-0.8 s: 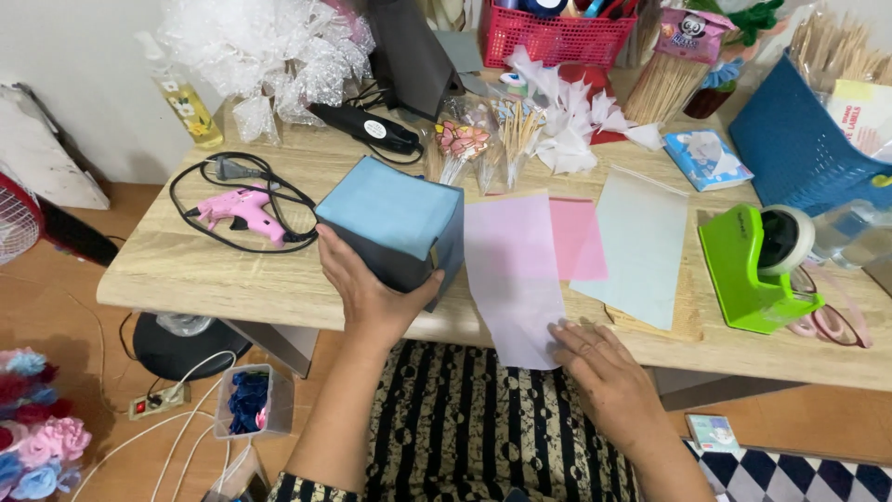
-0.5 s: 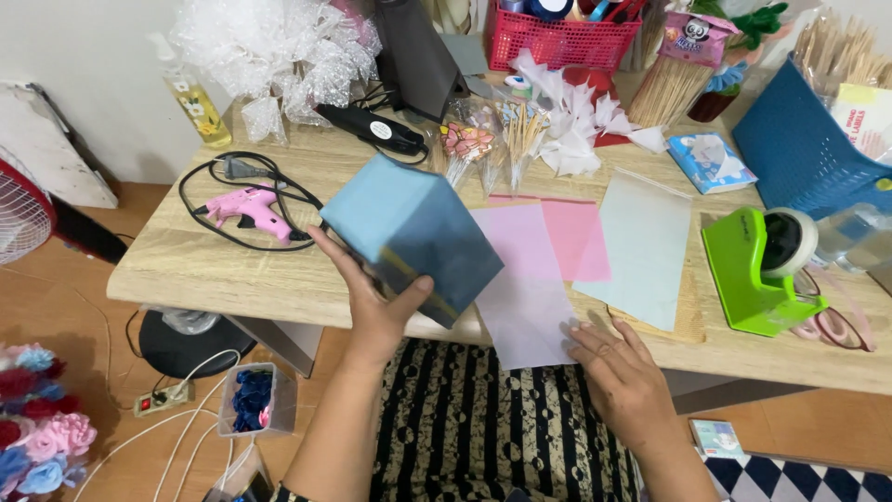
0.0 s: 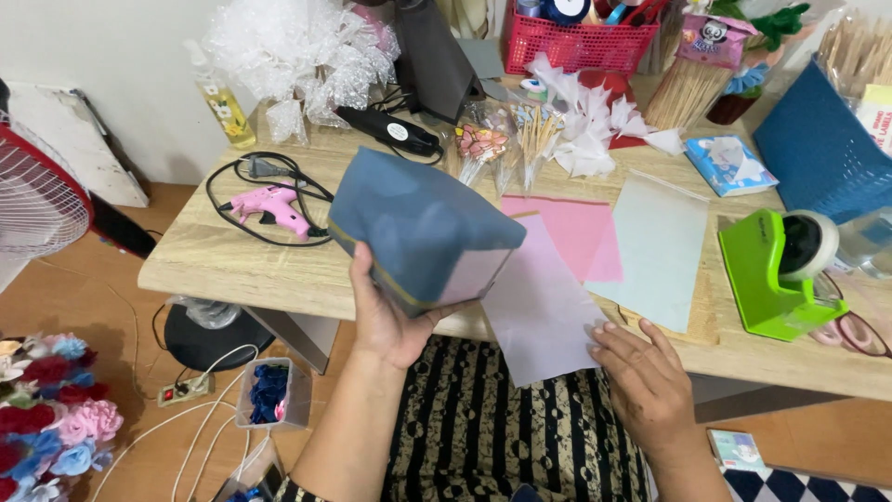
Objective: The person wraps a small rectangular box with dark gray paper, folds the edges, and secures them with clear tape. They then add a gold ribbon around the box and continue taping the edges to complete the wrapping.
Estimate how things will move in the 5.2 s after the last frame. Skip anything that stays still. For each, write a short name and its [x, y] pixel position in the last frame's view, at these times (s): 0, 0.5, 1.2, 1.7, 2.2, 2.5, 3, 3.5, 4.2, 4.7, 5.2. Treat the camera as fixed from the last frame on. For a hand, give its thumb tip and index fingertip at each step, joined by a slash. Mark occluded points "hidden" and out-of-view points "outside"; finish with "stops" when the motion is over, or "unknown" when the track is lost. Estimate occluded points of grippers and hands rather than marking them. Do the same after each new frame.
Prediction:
light blue box wrapped in dark gray paper: [421, 234] [526, 252] [543, 267] [543, 275] [543, 275] [543, 275] [528, 286] [513, 258] [503, 256] [500, 252] [508, 249]
pale lavender paper sheet: [537, 304] [541, 349] [537, 366] [531, 369] [531, 369] [531, 381] [480, 333] [464, 309] [463, 313] [466, 315] [457, 291]
left hand: [362, 249]/[423, 222] [526, 301]/[457, 201] [477, 298]/[440, 205] [463, 238]/[450, 206] [453, 251]/[475, 229] [460, 257]/[474, 222] [475, 244]/[483, 247] [459, 233]/[469, 234] [454, 225]/[462, 223] [441, 214]/[447, 211] [433, 209]/[442, 207]
right hand: [606, 357]/[592, 350] [596, 361]/[582, 352] [577, 374]/[592, 347] [572, 370]/[596, 346] [547, 393]/[560, 356] [549, 404]/[573, 354] [533, 372]/[565, 322] [538, 326]/[549, 294] [512, 359]/[530, 290] [508, 376]/[530, 286] [497, 315]/[532, 276]

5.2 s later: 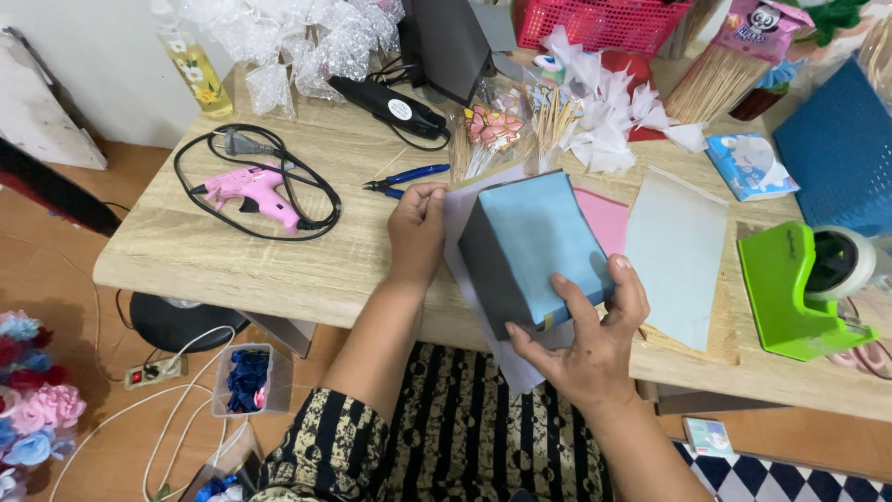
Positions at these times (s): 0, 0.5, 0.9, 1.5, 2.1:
light blue box wrapped in dark gray paper: [534, 251] [539, 247] [539, 241] [530, 237] [534, 230]
pale lavender paper sheet: [471, 296] [476, 296] [480, 296] [532, 335] [532, 335]
left hand: [439, 193]/[447, 191] [453, 199]/[460, 195] [460, 203]/[466, 202] [506, 293]/[455, 182] [518, 318]/[463, 201]
right hand: [512, 320]/[555, 280] [521, 312]/[562, 269] [521, 307]/[561, 260] [509, 305]/[552, 254] [569, 344]/[570, 251]

